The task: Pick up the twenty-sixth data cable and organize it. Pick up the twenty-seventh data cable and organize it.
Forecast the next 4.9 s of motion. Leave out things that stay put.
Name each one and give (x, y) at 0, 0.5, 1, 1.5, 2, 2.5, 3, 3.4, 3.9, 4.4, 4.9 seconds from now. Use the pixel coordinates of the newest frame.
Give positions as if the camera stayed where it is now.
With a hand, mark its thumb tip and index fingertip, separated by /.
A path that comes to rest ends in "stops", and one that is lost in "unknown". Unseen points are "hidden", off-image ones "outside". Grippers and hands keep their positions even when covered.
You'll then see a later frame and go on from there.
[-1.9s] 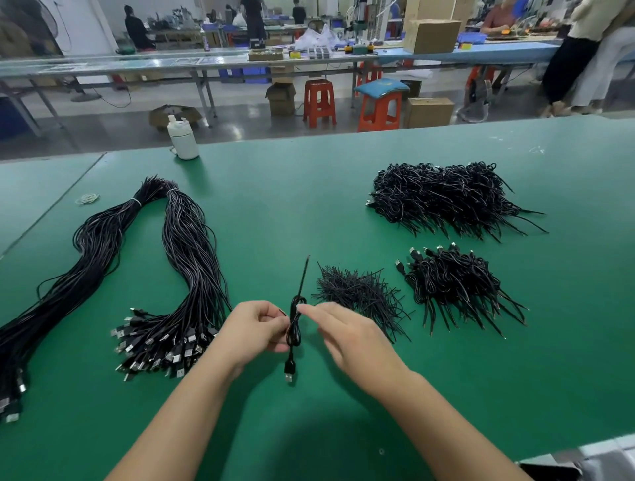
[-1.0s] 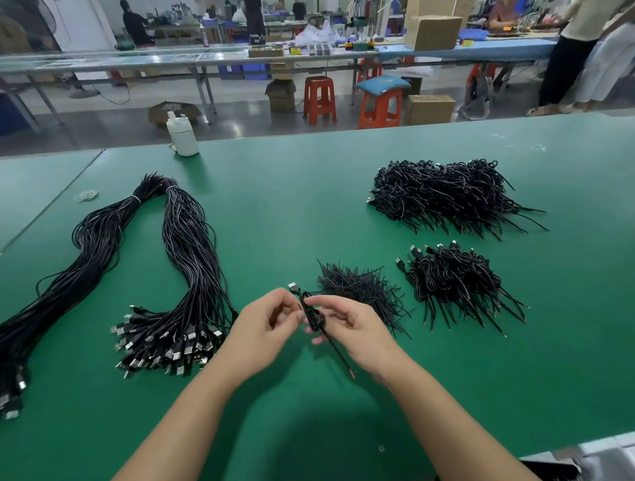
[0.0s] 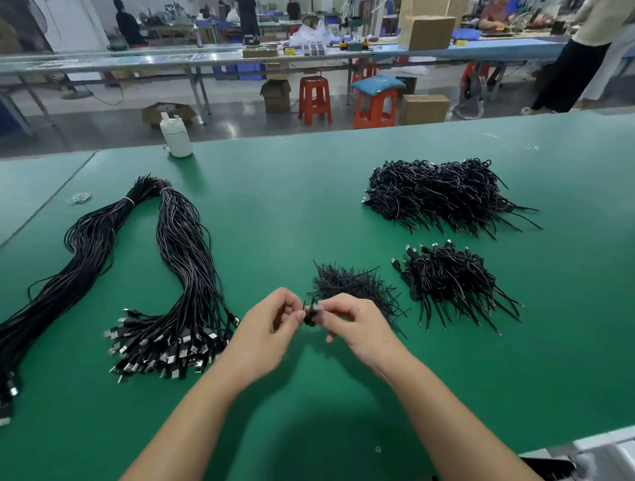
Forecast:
black USB data cable: (312, 315) (331, 332) (424, 255) hidden hidden hidden hidden hidden hidden hidden hidden
black USB data cable: hidden hidden hidden hidden hidden hidden (246, 323) (303, 337) (296, 320) (277, 315) (280, 319)
left hand: (302, 313)/(301, 316) (314, 324)/(321, 323) (287, 342)/(290, 336) (285, 341)/(287, 332) (229, 326)/(243, 316) (231, 316)/(237, 311) (248, 322)/(249, 318) (302, 306)/(306, 317) (298, 292)/(326, 298) (257, 261)/(294, 267) (280, 306)/(302, 309)
right hand: (315, 315)/(310, 310) (330, 317)/(321, 332) (428, 253)/(435, 266) (377, 266)/(380, 266) (310, 343)/(310, 336) (311, 343)/(309, 338) (310, 342)/(308, 342) (314, 339)/(299, 319) (303, 320)/(297, 340) (290, 330)/(302, 361) (294, 320)/(292, 340)

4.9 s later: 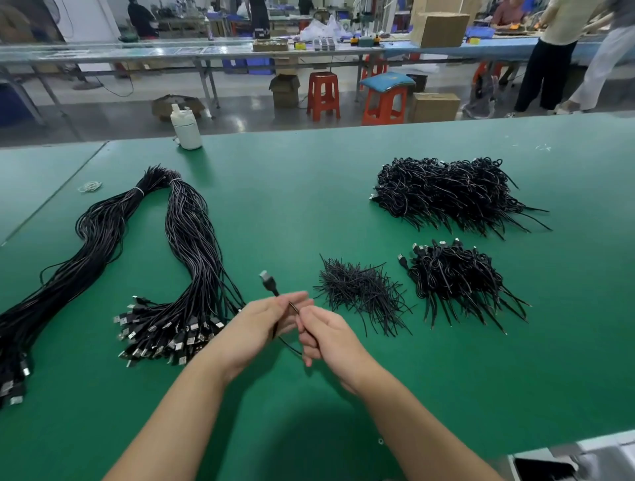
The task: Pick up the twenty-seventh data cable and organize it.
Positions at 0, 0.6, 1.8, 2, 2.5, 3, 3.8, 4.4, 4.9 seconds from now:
black USB data cable: (288, 309) (290, 294) (312, 321) (313, 322) (306, 324) (317, 314) (351, 320) (356, 323) (347, 334)
black twist tie: hidden hidden hidden hidden hidden hidden (336, 318) (315, 327) (334, 332)
left hand: (287, 297)/(310, 301) (280, 282)/(297, 287) (323, 293)/(338, 309) (330, 298)/(348, 316) (324, 303)/(333, 329) (325, 307)/(330, 306) (336, 310)/(340, 306) (312, 335)/(304, 339) (323, 328)/(324, 332)
right hand: (301, 311)/(300, 331) (303, 308)/(308, 327) (304, 348)/(320, 300) (302, 347)/(325, 299) (292, 341)/(312, 291) (323, 327)/(317, 317) (349, 328)/(352, 348) (353, 329)/(357, 353) (346, 342)/(346, 359)

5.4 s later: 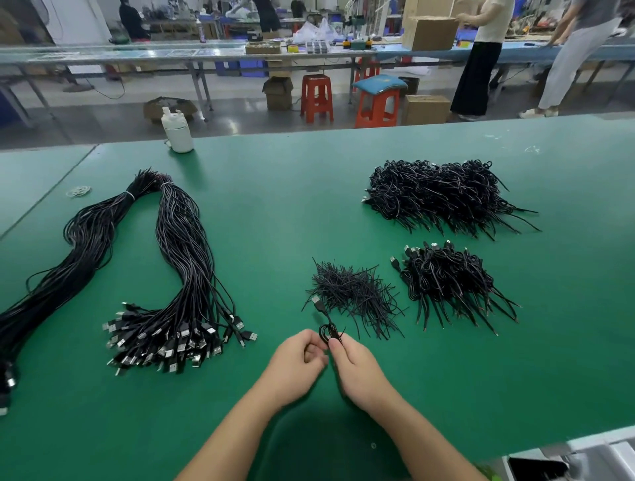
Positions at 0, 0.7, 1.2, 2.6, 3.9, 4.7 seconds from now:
black USB data cable: (329, 334) (326, 348) (309, 349) (305, 343) (320, 336) (319, 333)
black twist tie: (326, 343) (326, 333) (310, 346) (301, 345) (314, 328) (312, 325)
left hand: (323, 354)/(328, 352) (314, 333)/(319, 336) (308, 337)/(309, 341) (300, 348)/(299, 347) (306, 327)/(308, 326) (300, 324)/(305, 329)
right hand: (331, 339)/(325, 354) (317, 352)/(321, 359) (310, 349)/(314, 347) (325, 339)/(305, 318) (322, 316)/(309, 308) (320, 323)/(307, 317)

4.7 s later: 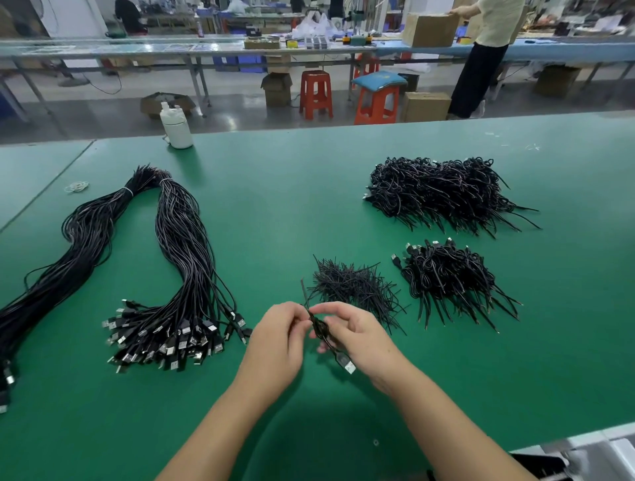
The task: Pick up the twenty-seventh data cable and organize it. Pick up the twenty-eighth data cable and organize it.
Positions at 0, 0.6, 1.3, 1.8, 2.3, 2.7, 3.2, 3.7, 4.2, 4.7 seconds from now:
black USB data cable: (321, 330) (332, 336) (443, 259) hidden hidden hidden hidden hidden hidden hidden
black USB data cable: hidden hidden hidden hidden hidden (228, 310) (248, 310) (291, 313) (269, 326) (273, 311)
left hand: (303, 321)/(308, 326) (297, 326)/(317, 320) (276, 344)/(282, 334) (235, 320)/(248, 304) (221, 320)/(243, 302) (215, 305)/(227, 301) (257, 308)/(261, 307) (295, 299)/(311, 307) (233, 253)/(254, 262) (258, 271)/(286, 272)
right hand: (323, 320)/(310, 314) (321, 316)/(316, 335) (436, 239)/(462, 255) (338, 302)/(344, 310) (318, 318)/(311, 312) (308, 348)/(303, 349) (304, 348)/(300, 324) (299, 313)/(294, 335) (304, 334)/(313, 359) (295, 332)/(310, 361)

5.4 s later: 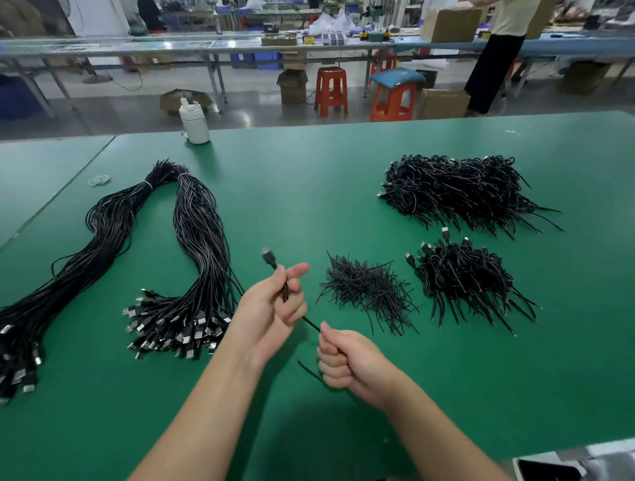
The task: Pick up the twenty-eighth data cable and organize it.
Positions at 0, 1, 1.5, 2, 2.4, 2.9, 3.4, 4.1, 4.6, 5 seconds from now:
black USB data cable: (289, 298) (305, 317) (321, 319) (322, 327) (348, 313) (342, 316) (329, 320) (337, 332) (324, 335) (323, 337)
black twist tie: hidden hidden hidden hidden hidden (322, 291) (341, 316) (329, 323) (323, 332) (320, 328)
left hand: (290, 269)/(311, 272) (304, 285)/(318, 294) (311, 301)/(309, 328) (322, 310)/(320, 319) (317, 297)/(317, 299) (316, 287)/(314, 292) (321, 323)/(326, 322) (322, 318)/(330, 323) (322, 328)/(322, 329) (329, 316)/(317, 337)
right hand: (317, 324)/(334, 351) (300, 341)/(297, 319) (313, 330)/(320, 325) (316, 334)/(313, 326) (345, 322)/(345, 339) (339, 324)/(343, 341) (331, 328)/(325, 340) (333, 321)/(329, 338) (320, 338)/(331, 346) (322, 339)/(332, 346)

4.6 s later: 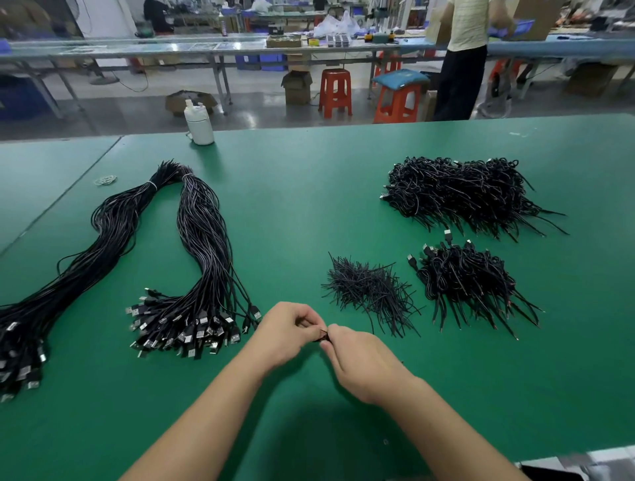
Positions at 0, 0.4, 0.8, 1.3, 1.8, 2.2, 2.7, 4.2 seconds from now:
black USB data cable: (324, 336) (324, 339) (327, 333) (322, 327) (334, 322) (327, 311) (339, 320) (431, 264)
black twist tie: (323, 333) (321, 330) (319, 326) (316, 322) (327, 314) (322, 307) (334, 312) hidden
left hand: (323, 330)/(323, 330) (330, 317)/(318, 339) (320, 322)/(320, 325) (317, 325)/(318, 329) (322, 314)/(323, 318) (316, 310)/(316, 313) (327, 314)/(329, 316) (293, 323)/(295, 311)
right hand: (321, 339)/(332, 347) (322, 340)/(333, 347) (324, 334)/(333, 336) (346, 326)/(319, 309) (332, 305)/(336, 293) (329, 319)/(320, 299) (334, 299)/(332, 302) (426, 251)/(435, 265)

